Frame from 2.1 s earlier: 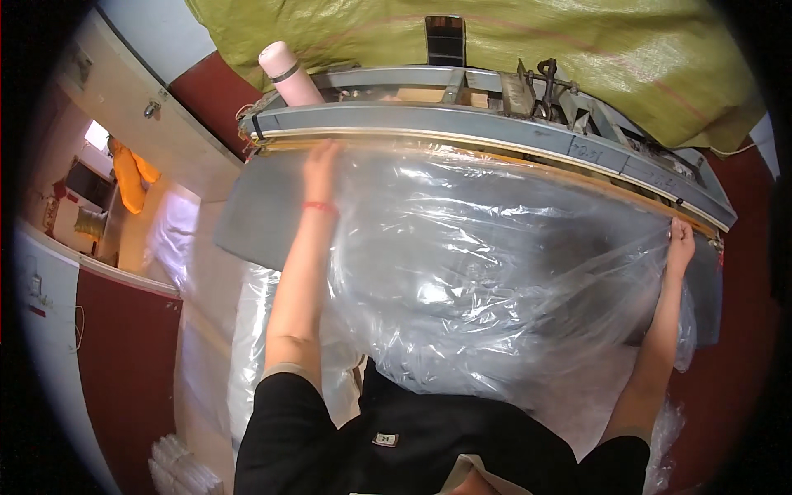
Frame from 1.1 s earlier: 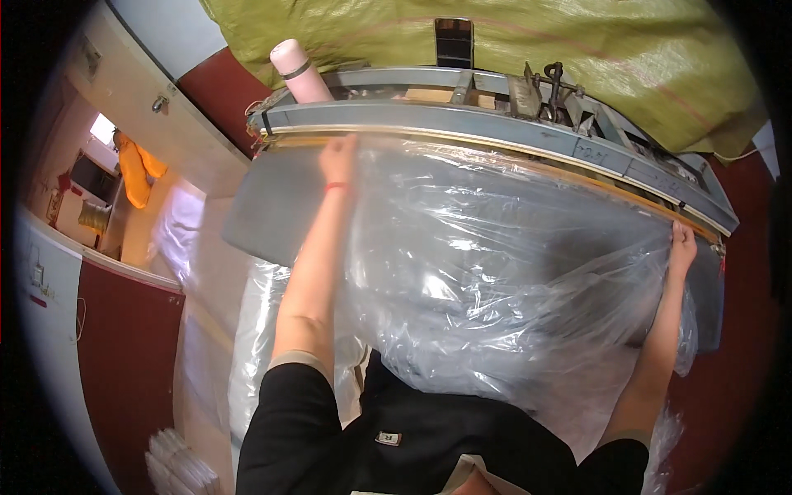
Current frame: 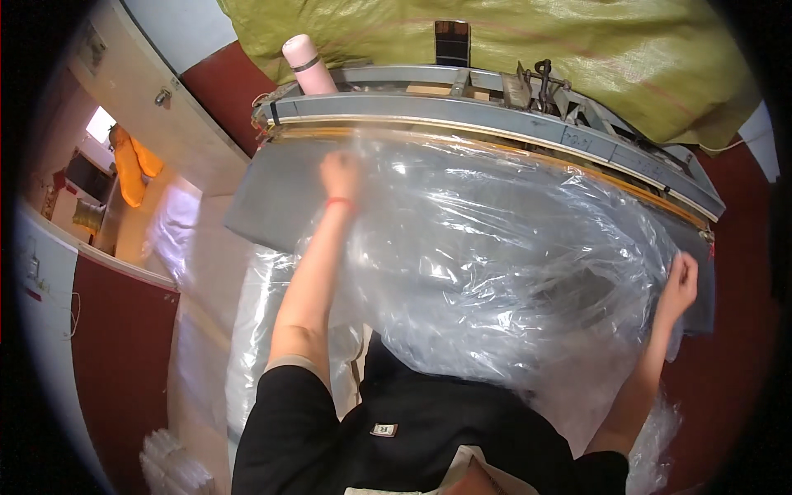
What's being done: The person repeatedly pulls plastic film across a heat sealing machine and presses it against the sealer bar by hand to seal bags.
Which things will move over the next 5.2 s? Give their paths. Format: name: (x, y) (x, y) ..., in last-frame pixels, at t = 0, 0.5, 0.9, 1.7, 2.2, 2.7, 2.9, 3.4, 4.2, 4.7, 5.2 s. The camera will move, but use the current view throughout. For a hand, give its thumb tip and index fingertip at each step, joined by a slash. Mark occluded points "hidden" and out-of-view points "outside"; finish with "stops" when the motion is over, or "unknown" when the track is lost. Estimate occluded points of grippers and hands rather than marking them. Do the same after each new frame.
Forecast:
clear plastic film sheet: (507, 266) (466, 302) (457, 335) (445, 261) (468, 255) (538, 296) (553, 305) (548, 317) (532, 313) (530, 311) (481, 287)
left hand: (358, 154)/(347, 154) (416, 208)/(419, 209) (443, 267)/(439, 252) (189, 196)/(180, 188) (272, 171)/(257, 168) (518, 358)/(527, 345) (545, 376)/(549, 362) (528, 353)/(529, 342) (525, 365)/(527, 349) (457, 324)/(473, 321) (178, 195)/(183, 183)
right hand: (680, 256)/(679, 257) (651, 307)/(656, 301) (452, 231)/(460, 224) (718, 239)/(717, 237) (711, 293)/(712, 297) (704, 277)/(704, 286) (703, 272)/(702, 281) stops

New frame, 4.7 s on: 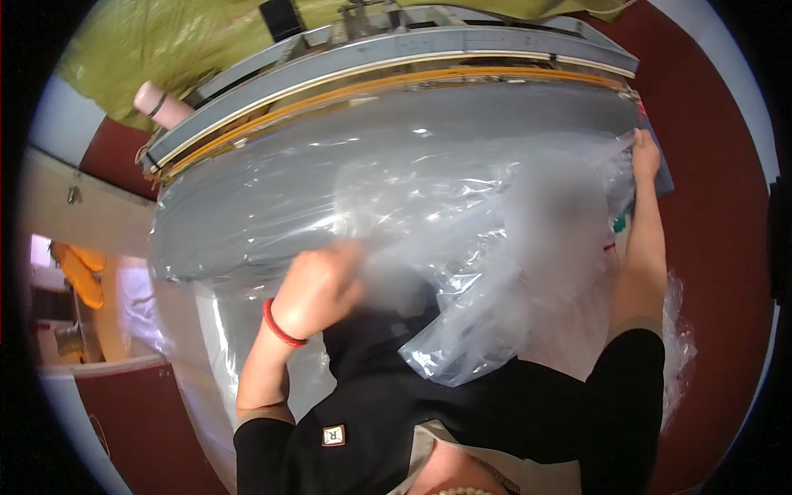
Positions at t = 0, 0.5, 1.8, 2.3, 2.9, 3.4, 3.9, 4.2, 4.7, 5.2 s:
clear plastic film sheet: (445, 235) (362, 232) (378, 222) (410, 197) (397, 194) (366, 203) (390, 232) (403, 232) (420, 234) (385, 226)
left hand: (352, 279)/(364, 270) (104, 276)/(104, 264) (257, 161)/(252, 153) (209, 152)/(214, 158) (191, 163)/(193, 164) (176, 183)/(173, 182) (274, 230)/(267, 199) (251, 205)/(236, 182) (322, 330)/(300, 302) (217, 217)/(212, 212)
right hand: (638, 130)/(640, 136) (643, 133)/(645, 138) (703, 168)/(700, 162) (626, 95)/(626, 97) (614, 86)/(616, 90) (417, 59)/(423, 48) (566, 115)/(569, 120) (614, 135)/(619, 143) stops

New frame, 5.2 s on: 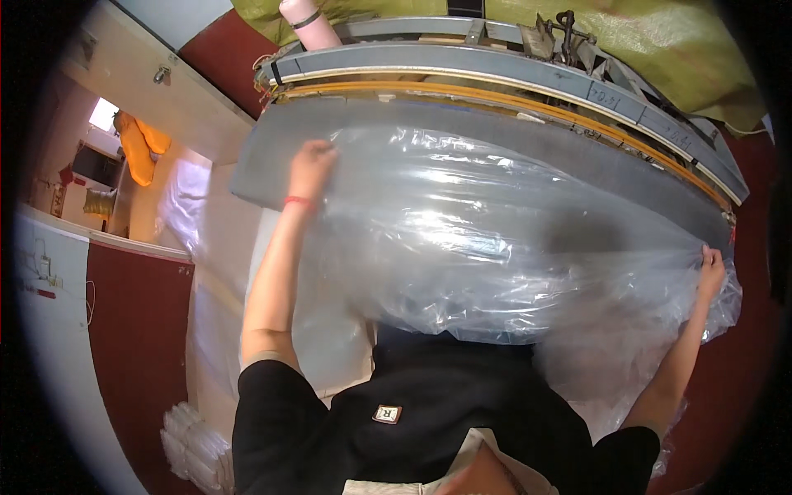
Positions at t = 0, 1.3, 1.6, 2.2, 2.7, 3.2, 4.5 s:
clear plastic film sheet: (501, 241) (510, 220) (524, 219) (552, 224) (595, 284) (645, 340) hidden
left hand: (331, 154)/(326, 148) (331, 91)/(331, 96) (332, 85)/(331, 90) (316, 96)/(316, 94) (477, 295)/(485, 281) (501, 296)/(523, 284) (328, 264)/(327, 264)
right hand: (708, 245)/(709, 253) (708, 198)/(706, 201) (703, 190)/(703, 197) (742, 281)/(746, 279) (649, 425)/(652, 432) (663, 489)/outside (398, 289)/(383, 237)

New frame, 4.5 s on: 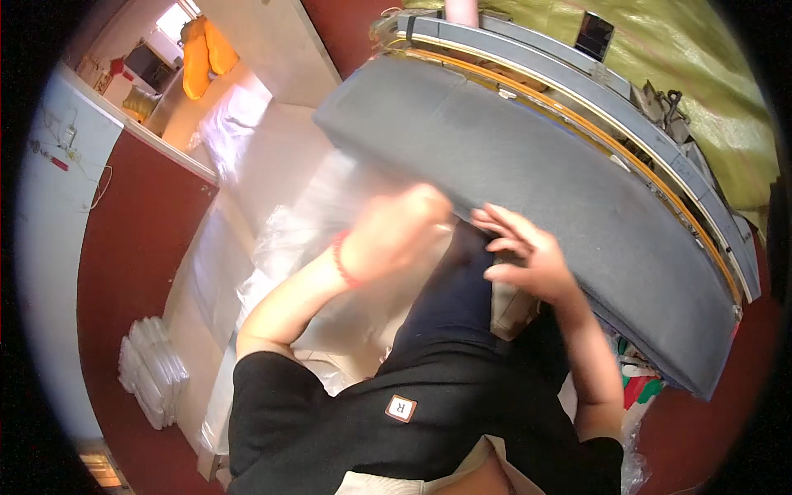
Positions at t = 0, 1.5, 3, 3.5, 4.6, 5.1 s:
clear plastic film sheet: (334, 278) (528, 195) (603, 253) (570, 233) (381, 239) (411, 228)
left hand: (434, 222)/(439, 221) (322, 124)/(328, 106) (391, 89)/(389, 73) (328, 78)/(316, 73) (206, 377)/(209, 373) (332, 146)/(334, 145)
right hand: (491, 269)/(491, 216) (699, 323)/(704, 325) (724, 332)/(729, 324) (696, 315)/(709, 315) (689, 211)/(705, 193) (456, 214)/(451, 174)

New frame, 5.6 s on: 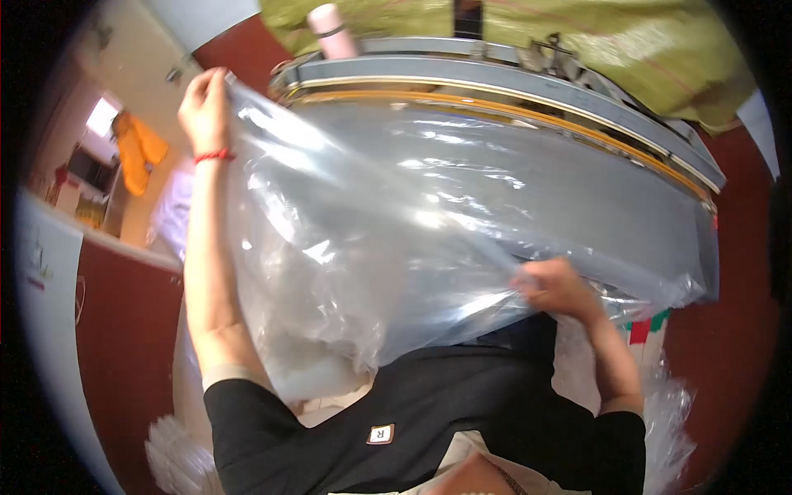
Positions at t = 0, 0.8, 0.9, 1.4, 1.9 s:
clear plastic film sheet: (396, 229) (572, 232) (577, 233) (564, 216) (558, 215)
left hand: (220, 72)/(220, 71) (384, 129)/(384, 136) (378, 125)/(380, 131) (375, 126)/(377, 129) (360, 127)/(363, 130)
right hand: (529, 287)/(520, 285) (694, 250)/(696, 256) (698, 250)/(699, 259) (688, 201)/(695, 217) (686, 211)/(695, 217)

